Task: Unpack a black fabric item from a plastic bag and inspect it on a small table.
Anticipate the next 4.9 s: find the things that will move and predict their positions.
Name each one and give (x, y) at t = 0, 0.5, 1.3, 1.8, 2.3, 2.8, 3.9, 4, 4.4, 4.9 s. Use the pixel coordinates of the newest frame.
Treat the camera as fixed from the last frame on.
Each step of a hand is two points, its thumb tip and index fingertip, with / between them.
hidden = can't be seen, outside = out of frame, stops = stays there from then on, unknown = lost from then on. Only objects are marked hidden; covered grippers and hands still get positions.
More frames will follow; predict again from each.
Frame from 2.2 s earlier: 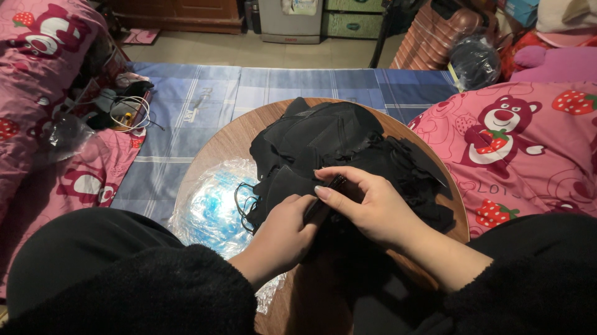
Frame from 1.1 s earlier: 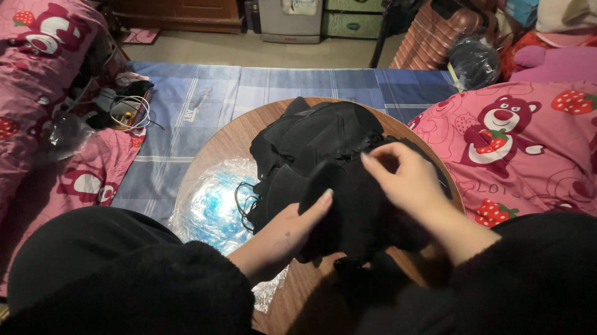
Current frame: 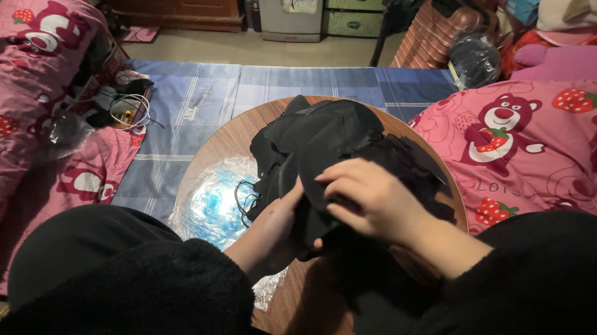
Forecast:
stack of black fabric pieces: (310, 219) (311, 210) (320, 203) (324, 209) (324, 211) (300, 193) (300, 212) (303, 215) (309, 207) (318, 204)
black fabric piece: hidden hidden hidden hidden hidden (375, 190) (331, 172) (330, 173) (345, 179) hidden
left hand: (302, 172)/(324, 208) (320, 181)/(333, 210) (326, 185)/(332, 218) (332, 202)/(325, 227) (334, 197)/(327, 231) (285, 159)/(299, 191) (298, 168)/(320, 197) (303, 170)/(322, 198) (322, 181)/(334, 207) (324, 181)/(335, 213)
right hand: (329, 203)/(333, 196) (351, 166)/(353, 140) (338, 176)/(333, 168) (328, 185)/(322, 151) (331, 193)/(321, 153) (375, 178)/(390, 153) (330, 195)/(322, 195) (329, 197)/(322, 196) (367, 156)/(365, 144) (341, 181)/(334, 169)

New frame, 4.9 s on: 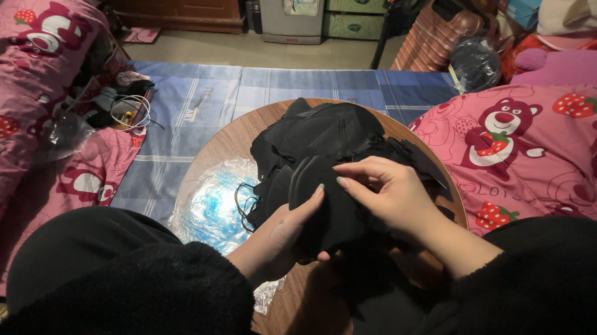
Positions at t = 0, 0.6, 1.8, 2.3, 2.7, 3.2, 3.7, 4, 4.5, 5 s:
stack of black fabric pieces: (319, 207) (322, 207) (326, 213) (302, 195) (302, 195) (303, 197) (303, 215) (303, 216) (313, 213) (323, 207)
black fabric piece: hidden hidden hidden hidden (372, 194) (372, 191) (335, 180) (334, 174) (340, 185) hidden
left hand: (326, 184)/(336, 216) (329, 189)/(339, 223) (323, 203)/(323, 224) (287, 163)/(303, 195) (284, 161)/(298, 193) (288, 162)/(299, 193) (301, 170)/(323, 198) (321, 183)/(323, 197) (327, 187)/(338, 206) (333, 193)/(337, 213)
right hand: (343, 184)/(335, 172) (341, 184)/(333, 173) (321, 207)/(315, 159) (351, 181)/(353, 165) (374, 188)/(389, 166) (367, 176)/(382, 166) (345, 191)/(336, 188) (334, 197)/(334, 189) (353, 170)/(349, 160) (341, 183)/(335, 173)

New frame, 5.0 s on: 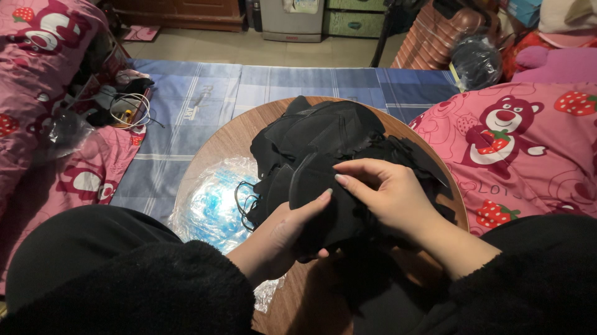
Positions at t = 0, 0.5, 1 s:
left hand: (332, 191)/(336, 210) (333, 196)/(336, 229) (323, 224)/(325, 212)
right hand: (341, 181)/(334, 171) (340, 182)/(334, 175) (319, 183)/(327, 166)

